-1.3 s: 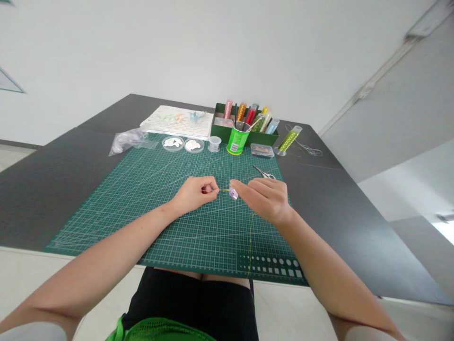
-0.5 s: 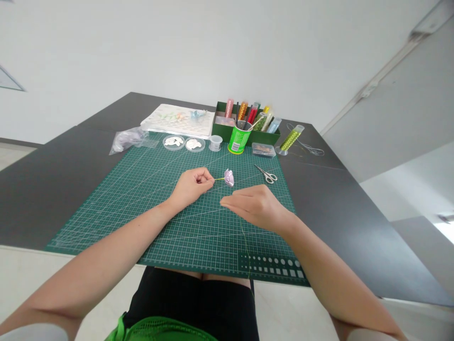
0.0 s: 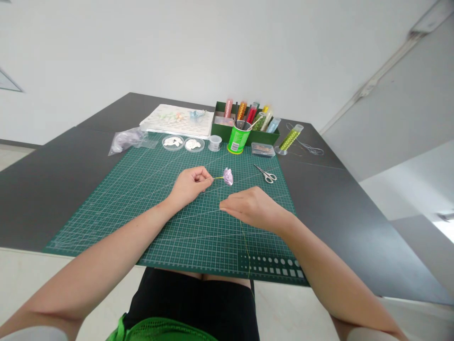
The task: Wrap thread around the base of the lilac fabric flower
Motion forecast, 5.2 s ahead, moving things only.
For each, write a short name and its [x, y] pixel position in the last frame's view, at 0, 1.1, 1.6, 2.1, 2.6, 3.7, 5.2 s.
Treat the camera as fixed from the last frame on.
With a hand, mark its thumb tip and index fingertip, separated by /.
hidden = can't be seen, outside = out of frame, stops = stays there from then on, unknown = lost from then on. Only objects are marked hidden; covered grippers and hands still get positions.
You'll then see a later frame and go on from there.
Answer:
lilac fabric flower on a stem: [228, 176] [243, 207] [246, 210] [241, 191] [227, 166] [226, 170] [244, 193]
thin green thread: [245, 235] [254, 215] [250, 226] [244, 224] [243, 226] [243, 237] [255, 215]
left hand: [212, 181]/[210, 185] [223, 206]/[220, 210] [225, 207]/[220, 211] [220, 192]/[216, 197] [209, 173]/[205, 179] [209, 176]/[207, 181] [225, 190]/[225, 196]
right hand: [222, 206]/[223, 213] [240, 174]/[236, 176] [235, 175]/[233, 177] [228, 185]/[230, 193] [224, 193]/[219, 193] [219, 209]/[216, 208] [245, 165]/[232, 164]

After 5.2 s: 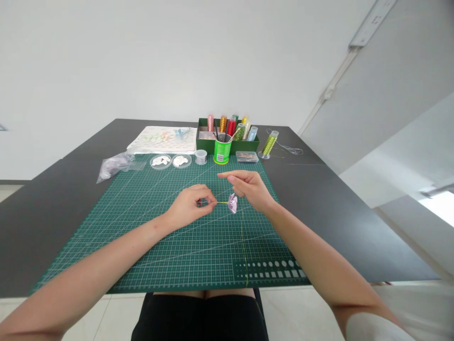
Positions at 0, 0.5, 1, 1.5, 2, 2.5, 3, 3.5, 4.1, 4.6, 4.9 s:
lilac fabric flower on a stem: [232, 203] [235, 203] [230, 204] [226, 194] [212, 177] [207, 172] [209, 178] [224, 199] [235, 216] [238, 219] [238, 213]
thin green thread: [243, 223] [244, 225] [242, 225] [241, 228] [241, 231] [239, 234] [238, 240] [242, 227] [243, 224] [244, 233] [244, 231]
left hand: [213, 203]/[214, 208] [214, 204]/[213, 210] [211, 203]/[209, 209] [204, 195]/[205, 201] [192, 183]/[193, 188] [188, 181]/[190, 185] [192, 184]/[192, 189] [207, 201]/[207, 206] [215, 215]/[215, 221] stops
right hand: [226, 177]/[216, 177] [222, 186]/[211, 185] [226, 183]/[212, 176] unknown

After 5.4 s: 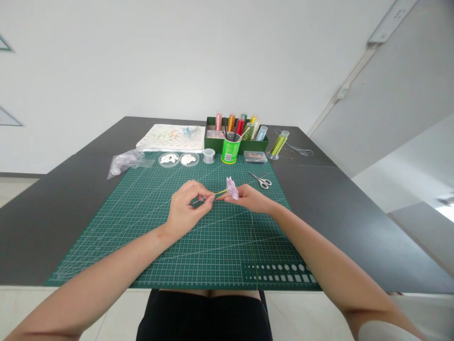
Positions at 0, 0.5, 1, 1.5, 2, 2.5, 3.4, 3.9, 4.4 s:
lilac fabric flower on a stem: [231, 189] [228, 183] [229, 189] [228, 188] [227, 185] [219, 176] [224, 182] stops
thin green thread: [252, 227] [252, 236] [248, 236] [250, 231] [247, 230] [246, 230] [252, 245] [255, 246] [258, 249]
left hand: [211, 194]/[212, 201] [209, 191]/[210, 196] [215, 193]/[211, 198] [214, 191]/[209, 196] [211, 189]/[208, 195] [201, 182]/[201, 187] [206, 188]/[206, 193] stops
right hand: [223, 201]/[218, 203] [214, 219]/[205, 219] [213, 212]/[211, 214] [227, 194]/[231, 191] [230, 195]/[234, 186] [224, 189]/[231, 205] [212, 203]/[200, 195] [214, 204]/[206, 208] [215, 210]/[207, 212]

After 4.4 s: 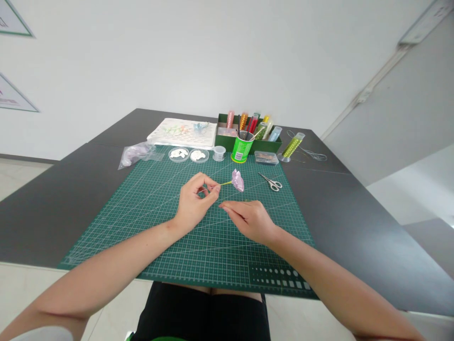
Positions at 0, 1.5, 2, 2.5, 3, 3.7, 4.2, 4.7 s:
lilac fabric flower on a stem: [238, 181] [255, 219] [259, 220] [249, 192] [239, 180] [234, 175] [242, 192] [248, 210]
thin green thread: [269, 252] [275, 237] [276, 236] [275, 234] [275, 238] [277, 255] [277, 254] [277, 245]
left hand: [217, 186]/[218, 192] [233, 216]/[231, 223] [238, 219]/[238, 223] [230, 197]/[228, 201] [221, 187]/[219, 194] [217, 183]/[216, 189] [225, 196]/[224, 200] [230, 208]/[230, 212]
right hand: [226, 209]/[217, 210] [239, 196]/[236, 196] [237, 196]/[234, 198] [232, 203]/[232, 202] [226, 207]/[223, 208] [234, 219]/[227, 217] [244, 209]/[236, 209] [247, 200]/[240, 196]

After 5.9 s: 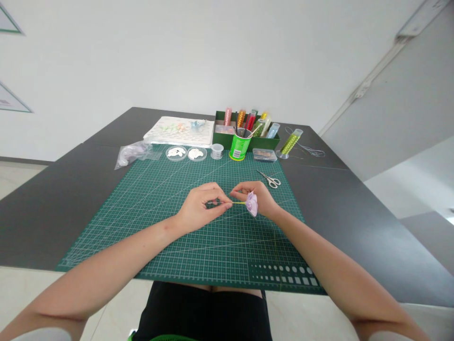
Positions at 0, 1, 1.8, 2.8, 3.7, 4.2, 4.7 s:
lilac fabric flower on a stem: [251, 204] [244, 193] [244, 188] [241, 181] [232, 170] [231, 169] [244, 202]
thin green thread: [275, 237] [273, 247] [259, 218] [267, 262] [272, 249] [274, 247] [267, 238]
left hand: [231, 204]/[231, 207] [224, 194]/[222, 199] [224, 193]/[223, 199] [230, 194]/[229, 200] [224, 185]/[221, 192] [219, 182]/[218, 188] [226, 202]/[227, 205]
right hand: [228, 193]/[233, 199] [214, 211]/[222, 214] [224, 198]/[214, 182] [227, 187]/[230, 193] [231, 192]/[229, 194] [235, 202]/[229, 208] [243, 195]/[236, 197]

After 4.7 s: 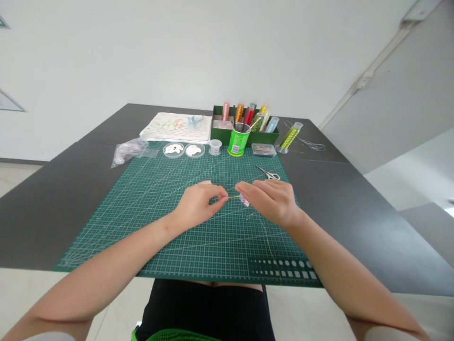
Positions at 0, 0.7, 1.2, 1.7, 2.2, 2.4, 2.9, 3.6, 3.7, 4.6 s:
lilac fabric flower on a stem: [243, 199] [254, 211] [247, 191] [242, 183] [242, 185] [241, 184] [238, 180] [238, 176] [236, 177] [239, 175]
thin green thread: [266, 235] [268, 236] [267, 234] [266, 236] [265, 239] [265, 243] [264, 256] [264, 255] stops
left hand: [225, 199]/[226, 202] [232, 208]/[232, 214] [224, 194]/[226, 198] [227, 189]/[222, 196] [225, 190]/[221, 197] [223, 190]/[219, 196] [220, 188]/[219, 195] [224, 186]/[226, 195] [224, 184]/[226, 198] [227, 189]/[224, 196]
right hand: [241, 192]/[234, 194] [239, 180]/[236, 183] [225, 198]/[229, 198] [218, 212]/[220, 213] [215, 214]/[212, 196] [213, 216]/[207, 182] [225, 187]/[217, 181] [225, 185]/[225, 187] [224, 186]/[223, 187] [226, 185]/[227, 189]

